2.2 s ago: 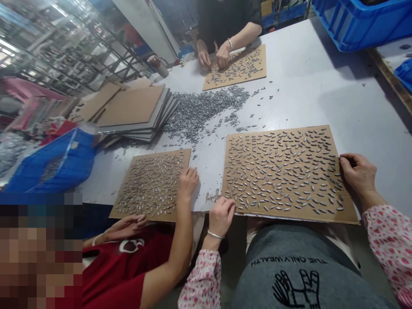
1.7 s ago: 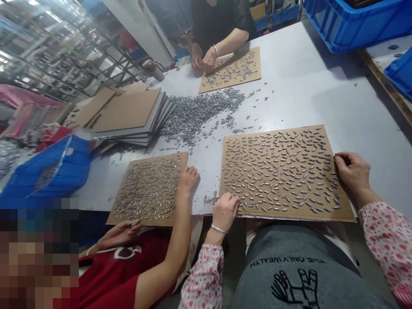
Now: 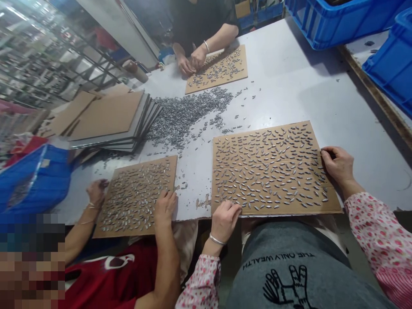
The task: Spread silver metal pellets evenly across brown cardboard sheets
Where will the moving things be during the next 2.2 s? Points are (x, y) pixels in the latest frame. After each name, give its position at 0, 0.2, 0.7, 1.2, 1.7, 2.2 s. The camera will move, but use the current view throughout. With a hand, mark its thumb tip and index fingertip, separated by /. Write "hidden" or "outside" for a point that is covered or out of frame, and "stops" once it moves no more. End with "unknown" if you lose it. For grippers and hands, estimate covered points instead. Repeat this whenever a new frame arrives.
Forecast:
left hand: (239, 210)/(241, 210) (241, 208)/(242, 207) (243, 207)/(244, 207) (247, 195)/(247, 196) (251, 189)/(251, 190) (253, 189)/(252, 190)

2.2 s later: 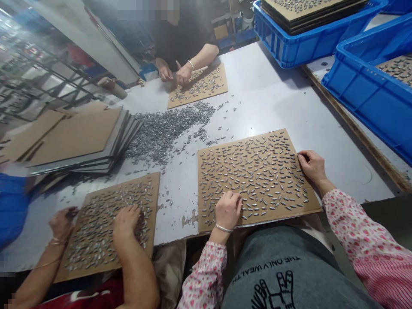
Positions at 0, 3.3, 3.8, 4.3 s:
cardboard sheet with evenly spaced pellets: (252, 179) (358, 44) outside outside
right hand: (299, 156)/(297, 155) outside outside outside

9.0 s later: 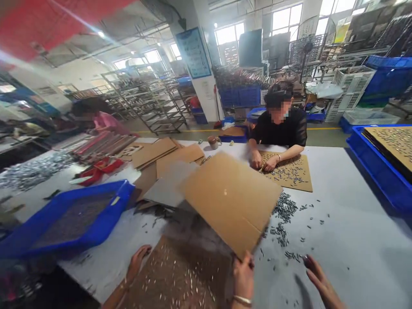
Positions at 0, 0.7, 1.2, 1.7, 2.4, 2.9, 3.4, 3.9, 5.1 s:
brown cardboard sheet: (230, 200) outside outside outside outside stops
handful of silver metal pellets: hidden hidden hidden hidden hidden (261, 209) (260, 220) (292, 256) outside
left hand: (247, 248)/(245, 246) outside outside outside/(275, 301) (244, 238)/(232, 235) (249, 209)/(243, 207) (251, 215)/(253, 214) (280, 248)/(283, 246) outside
right hand: (305, 279)/(303, 252) outside outside outside/(394, 289) (334, 229)/(334, 223) (272, 204)/(272, 197) (259, 213)/(258, 212) (297, 248)/(296, 246) outside

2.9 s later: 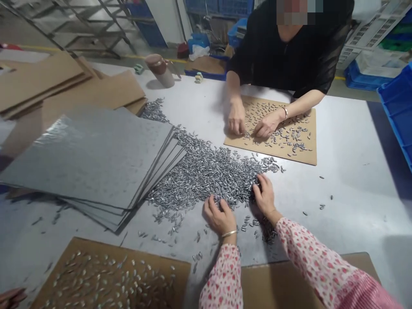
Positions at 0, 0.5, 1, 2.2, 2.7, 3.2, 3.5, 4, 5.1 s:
handful of silver metal pellets: (241, 196) (239, 220) (286, 279) outside outside outside outside outside outside
left hand: (221, 200)/(213, 195) (224, 211)/(228, 206) (268, 265)/(272, 257) outside outside/(354, 307) outside outside outside outside
right hand: (258, 186)/(258, 176) (239, 212)/(236, 207) (295, 270)/(291, 260) outside outside/(370, 294) outside/(378, 305) outside outside outside

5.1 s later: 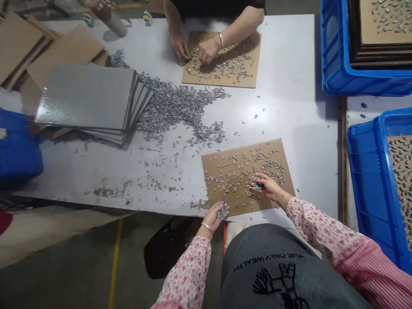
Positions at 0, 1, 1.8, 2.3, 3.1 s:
handful of silver metal pellets: (222, 211) (225, 196) (225, 208) (229, 191) (242, 175)
left hand: (224, 204)/(222, 202) (223, 189)/(224, 186) (226, 206)/(222, 202) (224, 188)/(222, 185) (209, 181)/(208, 176)
right hand: (256, 181)/(256, 175) (273, 159)/(277, 153) (252, 187)/(252, 180) (242, 164)/(242, 158) (229, 158)/(229, 152)

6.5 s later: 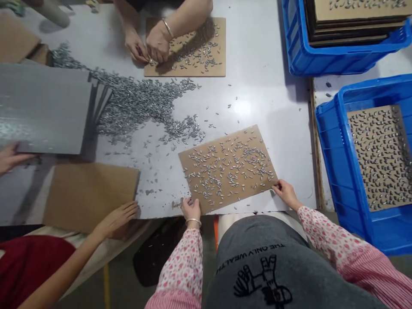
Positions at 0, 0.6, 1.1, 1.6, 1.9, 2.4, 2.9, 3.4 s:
brown cardboard sheet: (228, 169) (226, 169) (226, 169) (226, 169) (226, 169) (230, 170) (231, 176) (244, 176)
left hand: (197, 197)/(193, 197) (246, 208)/(249, 208) (235, 210)/(238, 208) (245, 204)/(246, 203) (235, 203)/(235, 197) (217, 201)/(216, 196) (192, 198)/(189, 193) (202, 196)/(202, 191)
right hand: (273, 185)/(275, 185) (272, 191)/(271, 188) (264, 200)/(263, 197) (249, 204)/(247, 205) (268, 188)/(268, 186) (264, 188)/(263, 188) (277, 177)/(278, 171) (287, 181)/(287, 177)

